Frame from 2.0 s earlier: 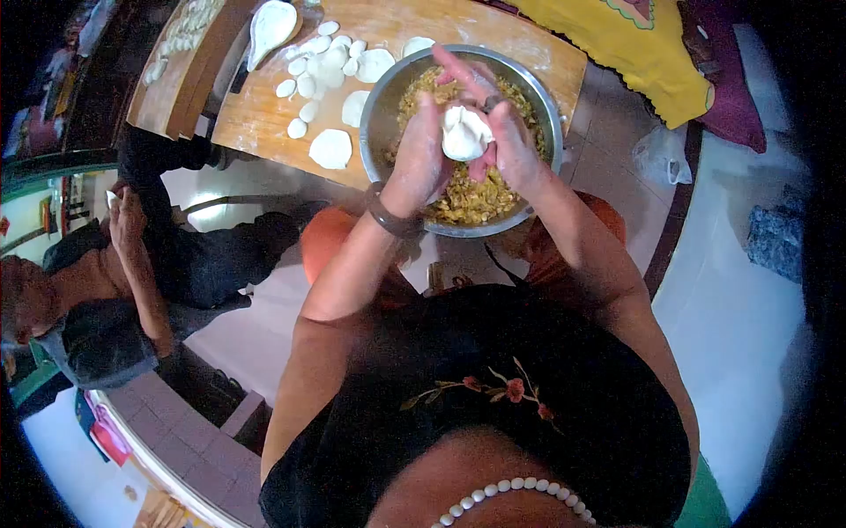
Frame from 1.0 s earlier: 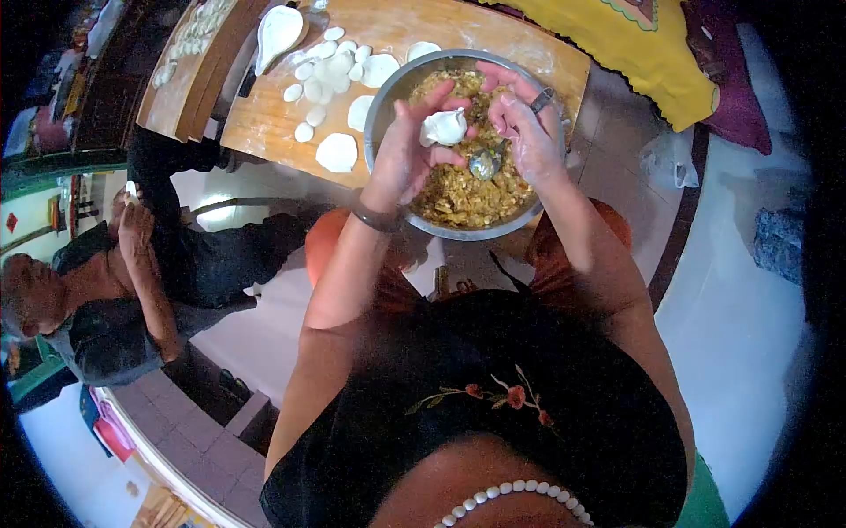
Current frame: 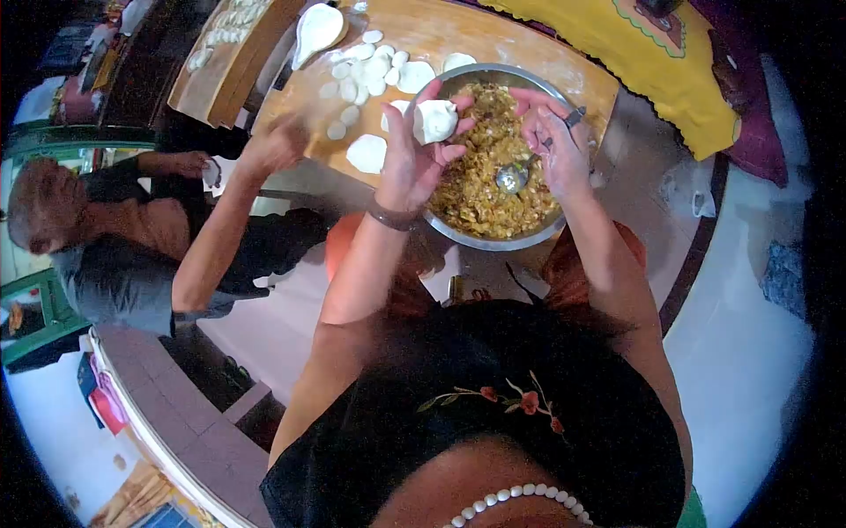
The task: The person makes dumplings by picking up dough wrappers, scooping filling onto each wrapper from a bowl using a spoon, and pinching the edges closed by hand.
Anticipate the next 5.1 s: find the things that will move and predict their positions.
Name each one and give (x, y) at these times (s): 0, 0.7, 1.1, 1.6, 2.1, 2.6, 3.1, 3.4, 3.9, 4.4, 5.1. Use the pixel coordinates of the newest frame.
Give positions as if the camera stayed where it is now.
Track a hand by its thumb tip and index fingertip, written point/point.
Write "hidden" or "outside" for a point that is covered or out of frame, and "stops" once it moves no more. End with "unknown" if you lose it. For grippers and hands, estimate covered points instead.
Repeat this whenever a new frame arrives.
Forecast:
metal spoon: (542, 149) (537, 146) (532, 147) (533, 148) (534, 148) (533, 145) (533, 150) (544, 188) (479, 218) (499, 195) (509, 188)
white dumpling: (434, 121) (425, 122) (416, 120) (414, 115) (326, 117) (296, 98) hidden hidden hidden hidden hidden
round dough wrapper: (368, 154) (368, 154) (368, 154) (368, 154) (368, 154) (368, 154) (368, 154) (368, 155) (330, 142) (373, 194) (459, 155)
left hand: (381, 103)/(440, 85) (402, 106)/(431, 91) (414, 113)/(419, 90) (433, 127)/(421, 86) (330, 109)/(326, 99) (307, 115)/(298, 109) (373, 155)/(358, 139) (372, 147)/(358, 142) (307, 145)/(318, 134) (351, 184)/(370, 166) (432, 143)/(454, 130)
right hand: (541, 111)/(516, 94) (540, 104)/(511, 96) (534, 105)/(508, 98) (535, 104)/(510, 96) (540, 107)/(513, 98) (536, 105)/(510, 98) (539, 112)/(512, 110) (548, 171)/(538, 169) (473, 216)/(470, 212) (504, 186)/(487, 187) (505, 191)/(503, 171)

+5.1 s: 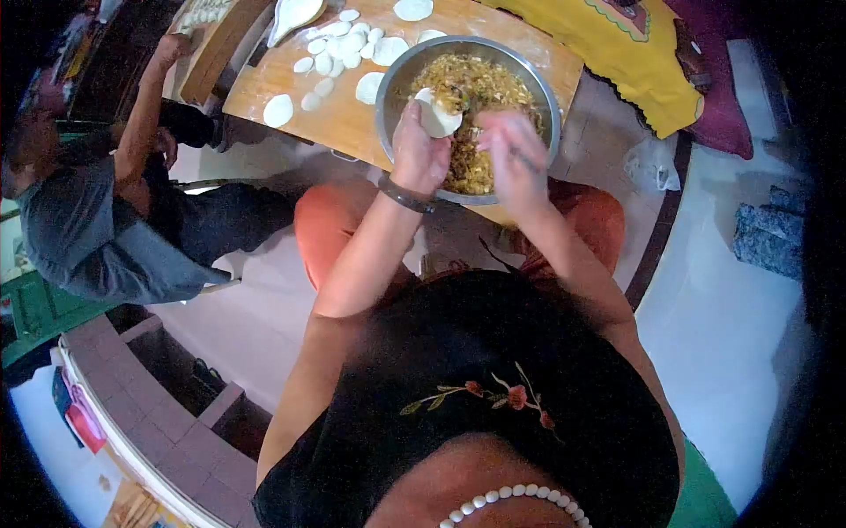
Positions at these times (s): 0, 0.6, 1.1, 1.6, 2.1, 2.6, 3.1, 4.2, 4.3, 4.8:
metal spoon: (492, 132) (485, 142) (498, 143) (502, 134) (523, 121) (519, 111) (486, 145) (468, 133) (471, 134) (467, 115)
round dough wrapper: (438, 112) (433, 116) (443, 121) (448, 122) (421, 95) (417, 97) (420, 94) (424, 95) (422, 95) (436, 99)
left hand: (413, 100)/(433, 89) (416, 100)/(431, 91) (430, 104)/(444, 95) (433, 104)/(449, 100) (394, 77)/(425, 69) (389, 81)/(417, 72) (393, 77)/(420, 68) (395, 76)/(431, 67) (394, 76)/(429, 67) (449, 105)/(456, 90)
right hand: (489, 133)/(485, 118) (494, 158)/(488, 136) (516, 145)/(496, 137) (518, 127)/(499, 127) (521, 98)/(512, 106) (537, 92)/(522, 95) (483, 164)/(480, 142) (450, 125)/(446, 113) (452, 121)/(449, 113) (462, 103)/(459, 85)

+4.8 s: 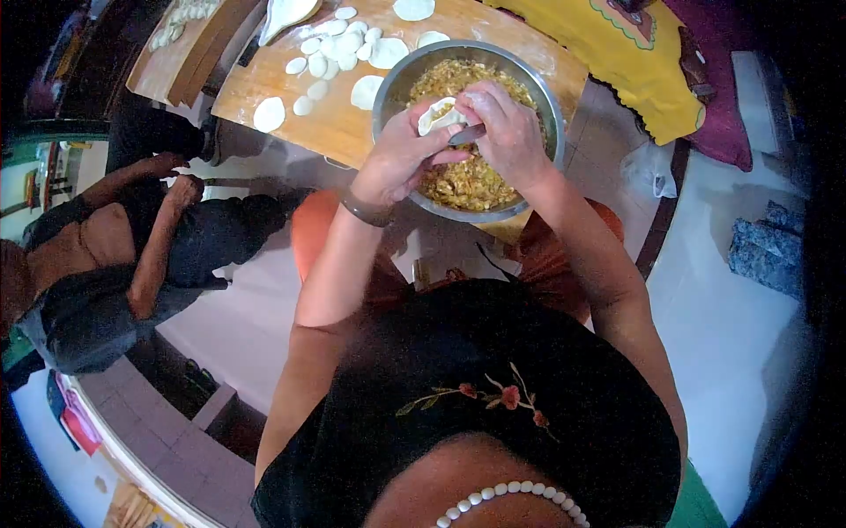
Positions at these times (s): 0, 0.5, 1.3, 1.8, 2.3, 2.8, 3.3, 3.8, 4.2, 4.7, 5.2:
metal spoon: (473, 133) (483, 126) (498, 146) (504, 142) (495, 155) (517, 138) (515, 129) (504, 118) (504, 117) (515, 137) (513, 142)
round dough wrapper: (442, 116) (444, 123) (455, 126) (464, 123) (458, 131) (456, 126) (453, 124) (464, 132) (457, 124) stops
left hand: (455, 124)/(462, 104) (446, 115)/(460, 108) (461, 132)/(468, 101) (446, 115)/(467, 103) (450, 120)/(465, 111) (445, 143)/(479, 96) (432, 119)/(473, 89) (459, 115)/(484, 128) (438, 103)/(465, 121) (421, 109)/(449, 90) (436, 111)/(460, 90)
right hand: (467, 120)/(466, 101) (473, 117)/(456, 93) (475, 114)/(478, 108) (482, 113)/(482, 103) (470, 126)/(476, 115) (476, 112)/(477, 101) (474, 109)/(473, 101) (473, 111)/(467, 106) (475, 88)/(468, 85) (471, 116)/(469, 112) (476, 130)/(473, 114)

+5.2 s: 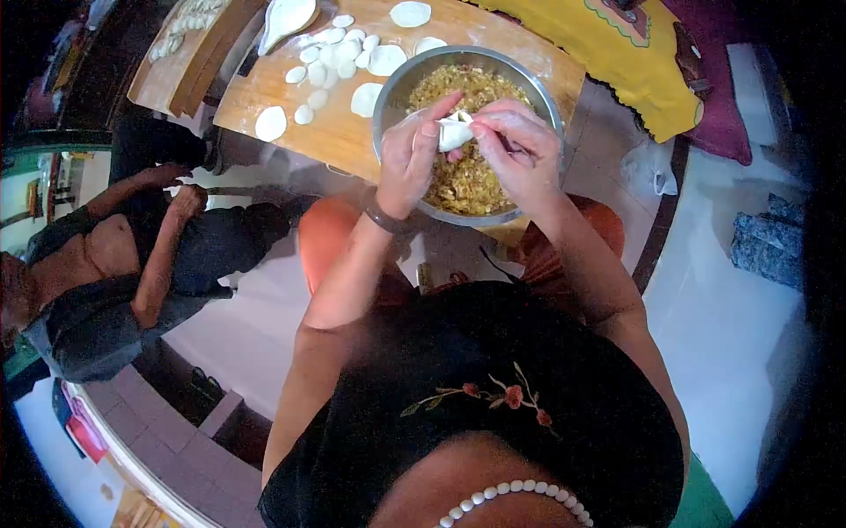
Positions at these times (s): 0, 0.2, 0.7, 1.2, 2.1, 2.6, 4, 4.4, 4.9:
metal spoon: (510, 147) (508, 138) (499, 139) (516, 123) (495, 111) (481, 103) (516, 109) stops
round dough wrapper: (452, 132) (454, 130) (451, 136) (456, 129) (464, 138) (473, 155) (270, 91) (264, 84) (261, 94)
left hand: (434, 118)/(457, 96) (430, 116)/(456, 96) (429, 111)/(471, 107) (450, 114)/(467, 109) (450, 103)/(480, 123) (466, 117)/(489, 140) (239, 81)/(270, 68) (273, 83)/(256, 74) (281, 116)/(255, 113)
right hand: (474, 135)/(471, 120) (468, 129)/(467, 109) (466, 125)/(465, 123) (477, 105)/(479, 76) (459, 104)/(430, 75) (484, 116)/(451, 66) (519, 80)/(493, 57) (516, 79)/(489, 61) (506, 82)/(483, 68)

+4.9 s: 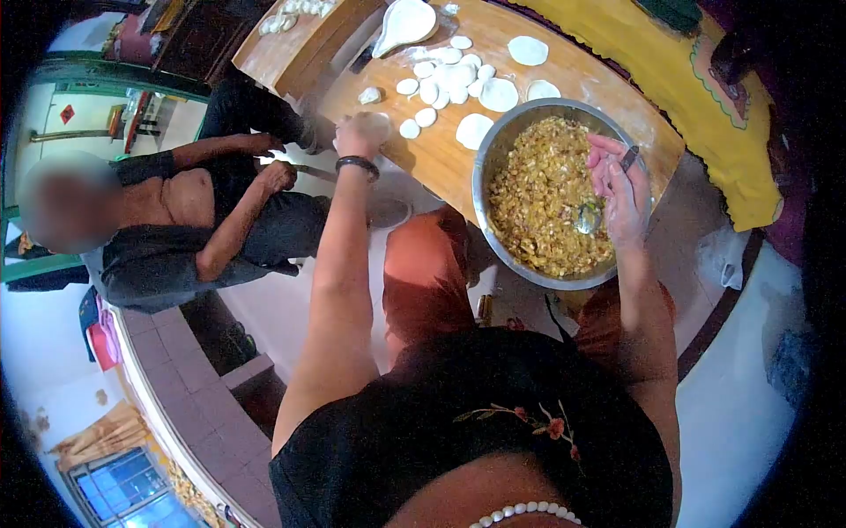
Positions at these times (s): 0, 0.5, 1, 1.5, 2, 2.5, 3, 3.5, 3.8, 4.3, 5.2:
metal spoon: (608, 189) (616, 196) (622, 248) (616, 270) (561, 277) (579, 240) (570, 233) (551, 265) (570, 256) (615, 247) (561, 279)
round dough wrapper: (375, 128) (385, 129) (455, 220) (501, 326) (464, 345) (462, 333) (467, 312) (470, 313) (467, 312) (501, 238) (535, 228)
left hand: (386, 124)/(361, 114) (391, 122)/(378, 118) (456, 172)/(438, 183) (492, 280)/(512, 268) (458, 297)/(477, 279) (452, 286)/(473, 274) (461, 271)/(482, 267) (462, 274)/(483, 268) (460, 273)/(479, 261) (485, 197)/(507, 188) (511, 186)/(536, 181)
right hand: (611, 161)/(592, 139) (618, 167)/(601, 148) (629, 227)/(615, 206) (617, 276)/(615, 261) (557, 275)/(555, 264) (578, 235)/(562, 228) (572, 235)/(561, 225) (544, 264)/(535, 252) (571, 251)/(555, 244) (626, 243)/(606, 237) (564, 295)/(568, 276)

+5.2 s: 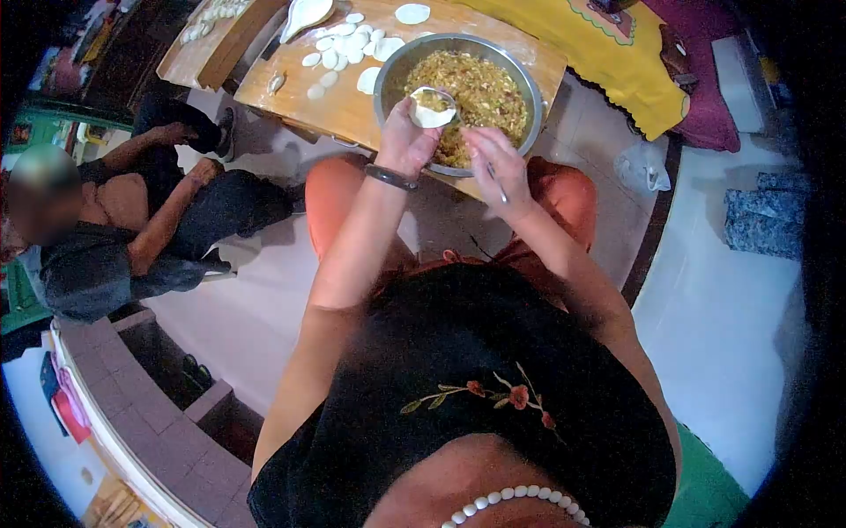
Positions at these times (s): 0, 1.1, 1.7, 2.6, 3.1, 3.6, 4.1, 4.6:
metal spoon: (465, 137) (470, 144) (503, 138) (503, 142) (521, 133) (471, 129) (472, 153) (475, 167)
round dough wrapper: (431, 110) (436, 109) (434, 111) (453, 119) (433, 111) (420, 97) (425, 118) (439, 124)
left hand: (406, 97)/(427, 87) (421, 90)/(441, 89) (415, 92)/(437, 91) (438, 105)/(452, 99) (409, 97)/(434, 90) (391, 77)/(423, 69) (407, 99)/(438, 94) (420, 110)/(449, 105)
right hand: (474, 152)/(470, 132) (482, 173)/(471, 149) (521, 183)/(514, 160) (525, 144)/(505, 138) (538, 130)/(524, 130) (458, 117)/(456, 102) (449, 134)/(447, 125) (456, 146)/(456, 137)

